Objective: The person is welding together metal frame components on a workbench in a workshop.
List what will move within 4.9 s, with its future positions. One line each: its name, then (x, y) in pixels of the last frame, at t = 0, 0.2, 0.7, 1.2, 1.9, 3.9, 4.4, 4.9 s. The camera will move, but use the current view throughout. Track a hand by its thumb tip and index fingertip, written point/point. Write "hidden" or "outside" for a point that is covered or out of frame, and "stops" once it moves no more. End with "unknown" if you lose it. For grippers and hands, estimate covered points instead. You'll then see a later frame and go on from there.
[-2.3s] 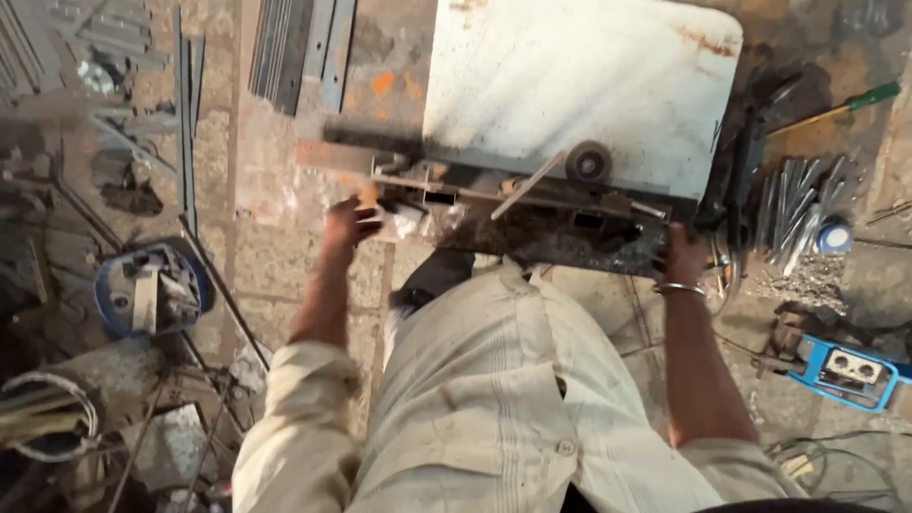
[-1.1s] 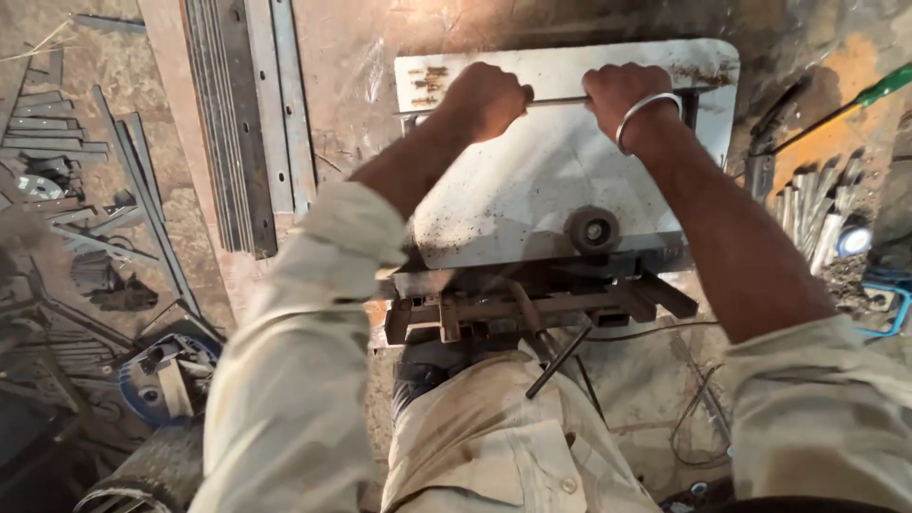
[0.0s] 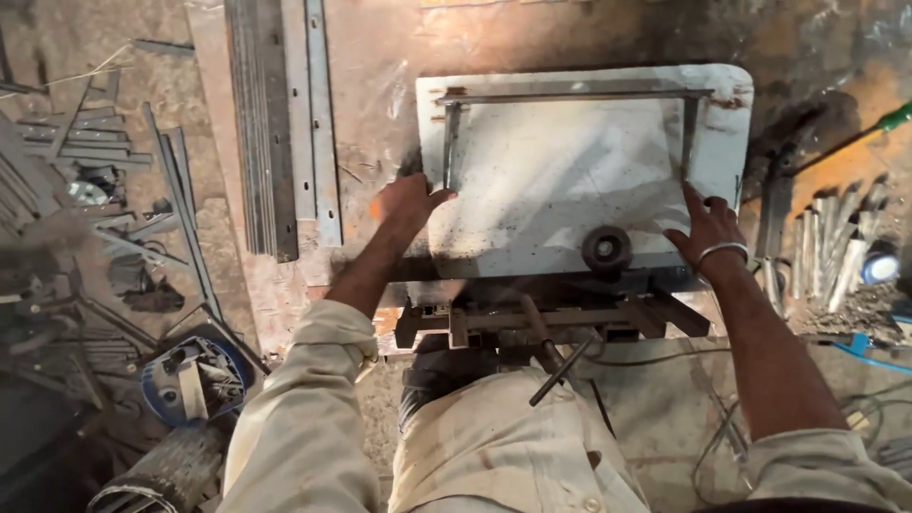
U-shaped welded metal frame: (573, 98) (574, 96) (567, 97) (555, 149) (552, 153) outside outside outside
left hand: (456, 195)/(423, 202) (455, 196)/(420, 205) (455, 185)/(437, 192) (430, 132)/(413, 148) (424, 130)/(416, 147) unknown
right hand: (665, 234)/(685, 181) (668, 232)/(688, 180) (663, 202)/(683, 174) (698, 150)/(731, 153) (688, 155)/(715, 138) outside outside outside

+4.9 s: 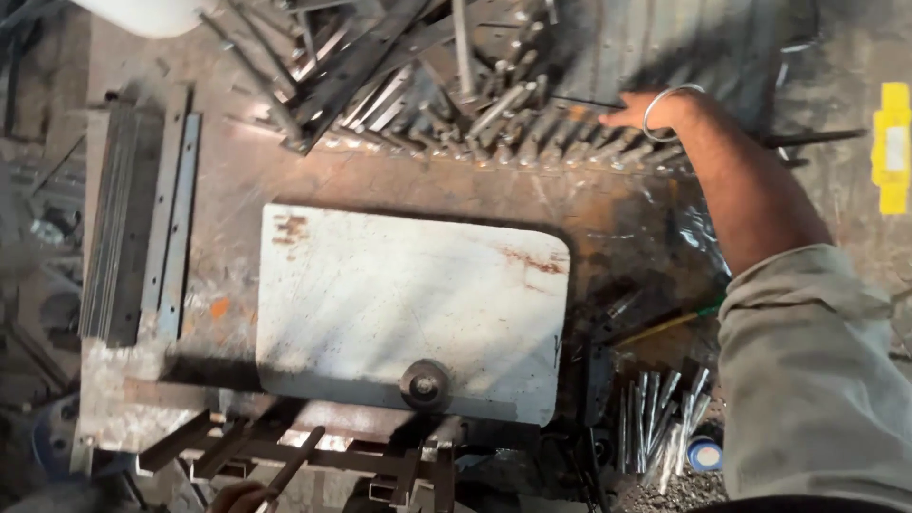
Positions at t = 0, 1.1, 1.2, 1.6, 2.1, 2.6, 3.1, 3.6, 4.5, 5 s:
flat steel bar with holes: (180, 225) (180, 225) (180, 225) (173, 223) (177, 223) (106, 341) outside outside (274, 477) (285, 484)
left hand: (274, 501)/(271, 490) outside/(236, 507) outside/(177, 499) (173, 337)/(165, 332) (184, 332)/(152, 319) (44, 431)/(78, 415) outside outside outside/(61, 487) (90, 444)/(135, 418)
right hand: (605, 120)/(623, 92) (616, 384)/(616, 337) (629, 395)/(628, 354) (580, 504)/(585, 451) outside outside outside outside (502, 462)/(493, 447) (440, 492)/(444, 470)

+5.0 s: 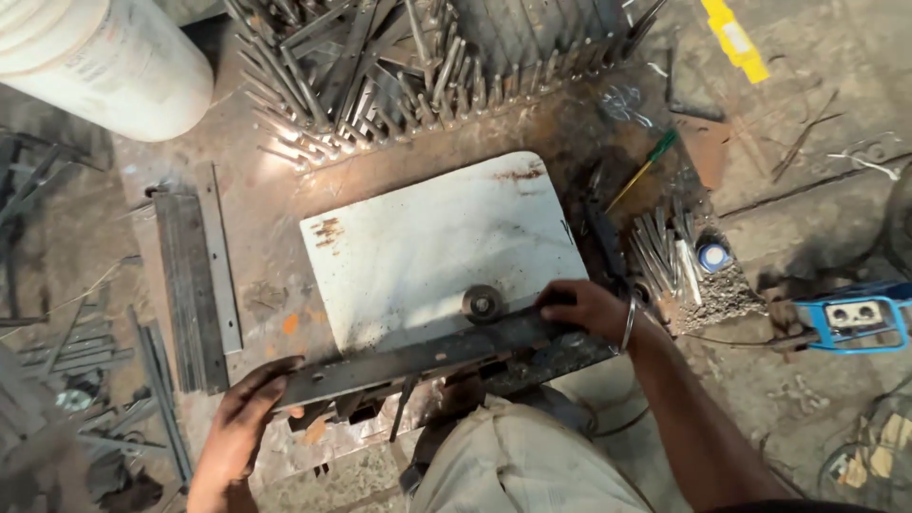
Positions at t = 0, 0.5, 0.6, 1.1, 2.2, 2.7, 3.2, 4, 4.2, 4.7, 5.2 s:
flat steel bar with holes: (430, 358) (438, 339) (438, 337) (427, 303) (415, 346) (413, 349) (419, 344) (455, 330) (457, 334) (448, 335) (440, 339)
left hand: (277, 377)/(296, 361) (302, 348)/(310, 330) (304, 354)/(310, 338) (326, 333)/(324, 336) (329, 375)/(330, 369) (323, 378)/(312, 375) (334, 358)/(321, 368) (393, 366)/(396, 354) (395, 364)/(396, 352) (394, 352)/(398, 349) (391, 356)/(397, 357)
right hand: (544, 315)/(539, 309) (550, 313)/(547, 300) (548, 307)/(543, 293) (518, 275)/(523, 266) (516, 312)/(517, 306) (521, 313)/(525, 307) (536, 315)/(534, 306) (471, 394)/(496, 369) (453, 398)/(490, 369) (447, 392)/(479, 369) (408, 378)/(426, 357)

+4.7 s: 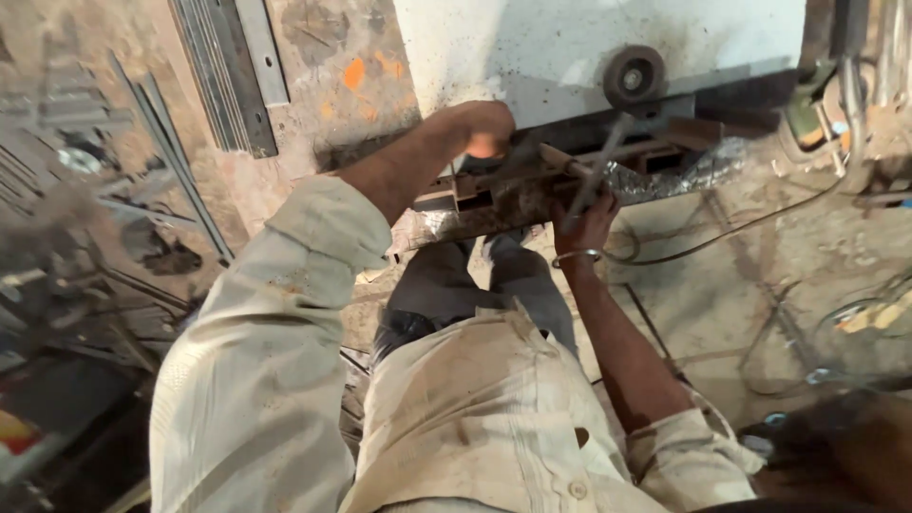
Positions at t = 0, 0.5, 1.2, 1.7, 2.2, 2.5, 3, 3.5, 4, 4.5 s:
T-handle clamp screw: (600, 165) (600, 165) (600, 165) (600, 165) (600, 165) (600, 165) (569, 180) (572, 199) (567, 202) (564, 190)
left hand: (499, 145)/(500, 143) (494, 150)/(498, 152) (497, 147)/(499, 150) (497, 147)/(497, 152) (497, 147)/(498, 153) (497, 147)/(500, 148) (505, 149)/(508, 147) (512, 141)/(512, 143) (523, 137)/(524, 128) (397, 82)/(409, 81)
right hand: (553, 204)/(603, 180) (518, 180)/(554, 154) (509, 173)/(555, 146) (509, 167)/(562, 144) (546, 205)/(578, 189) (595, 200)/(645, 138) (619, 218)/(588, 171) (591, 185)/(544, 169) (560, 223)/(572, 182) (603, 308)/(638, 280)

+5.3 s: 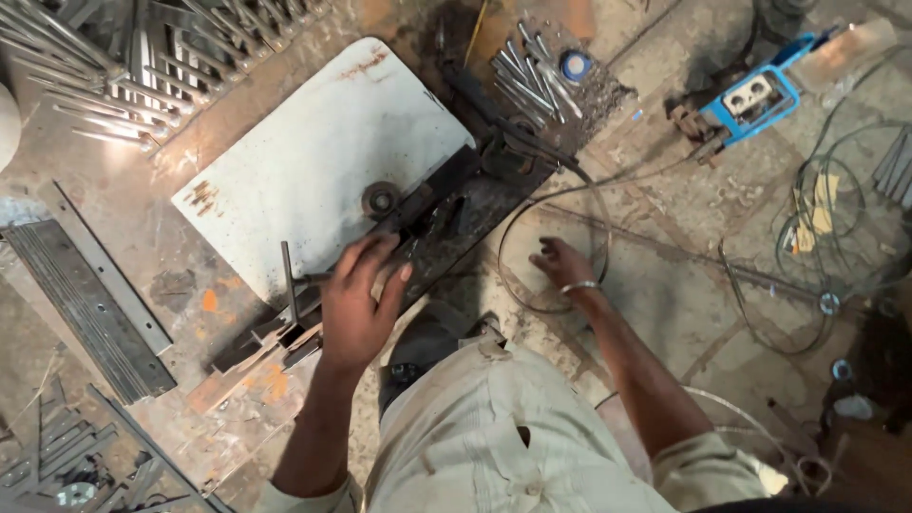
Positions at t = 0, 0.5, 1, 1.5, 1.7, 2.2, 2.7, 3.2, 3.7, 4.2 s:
short steel rod: hidden hidden hidden (455, 210) (445, 202) (422, 185) (439, 181) (431, 188) (428, 191) (418, 186)
left hand: (405, 265)/(393, 237) (434, 199)/(419, 177) (471, 257)/(446, 250) (491, 222)/(474, 225) (453, 200)/(447, 210) (438, 179)/(425, 180) (446, 178)/(432, 173) (450, 177)/(424, 184) (448, 177)/(426, 185) (438, 185)/(431, 199)
right hand: (532, 256)/(543, 240) (530, 131)/(544, 121) (521, 122)/(534, 115) (497, 199)/(475, 194) (489, 213)/(470, 206) (539, 150)/(528, 147) (557, 148)/(547, 148) (562, 161)/(553, 163) (559, 173)/(553, 172) (533, 137)/(529, 124)

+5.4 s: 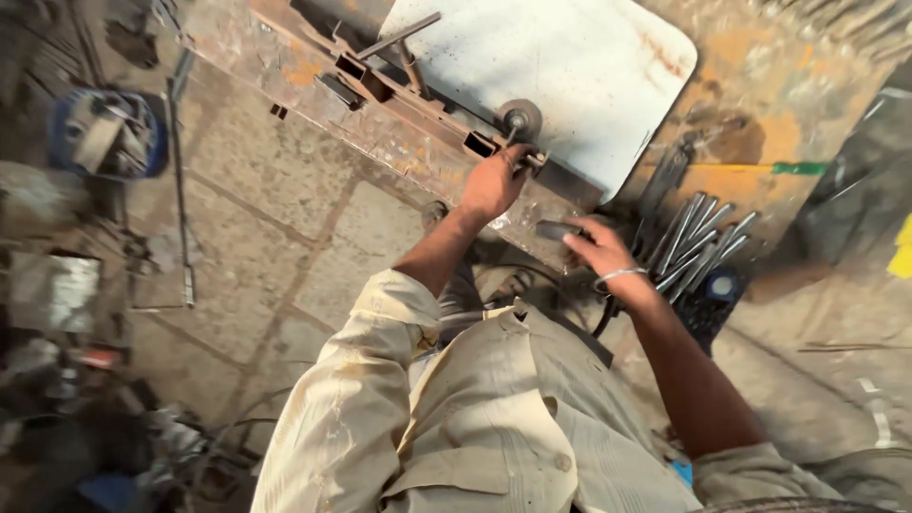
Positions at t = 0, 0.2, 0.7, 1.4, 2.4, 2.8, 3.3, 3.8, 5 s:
short steel rod: (513, 135) (512, 133) (514, 131) (521, 136) (508, 122) (509, 117) (505, 115) (505, 112) (513, 123)
small angle-iron piece: (557, 231) (566, 174) (528, 158) (531, 136) stops
black welding torch: (664, 180) (664, 180) (664, 180) (661, 172) (525, 226) (515, 220) (508, 214) (507, 210) (738, 348)
left hand: (528, 168)/(531, 146) (525, 167)/(529, 147) (533, 173)/(527, 147) (554, 168)/(534, 139) (515, 154)/(520, 130) (515, 148)/(524, 128) (517, 146)/(521, 129) (520, 144)/(524, 128) (520, 152)/(538, 112)
right hand: (563, 241)/(559, 226) (571, 197)/(567, 168) (552, 164)/(527, 150) (633, 193)/(684, 176) (510, 262)/(519, 259) (501, 238)/(506, 248) (493, 228)/(506, 242) (493, 227)/(505, 244) (728, 327)/(702, 316)

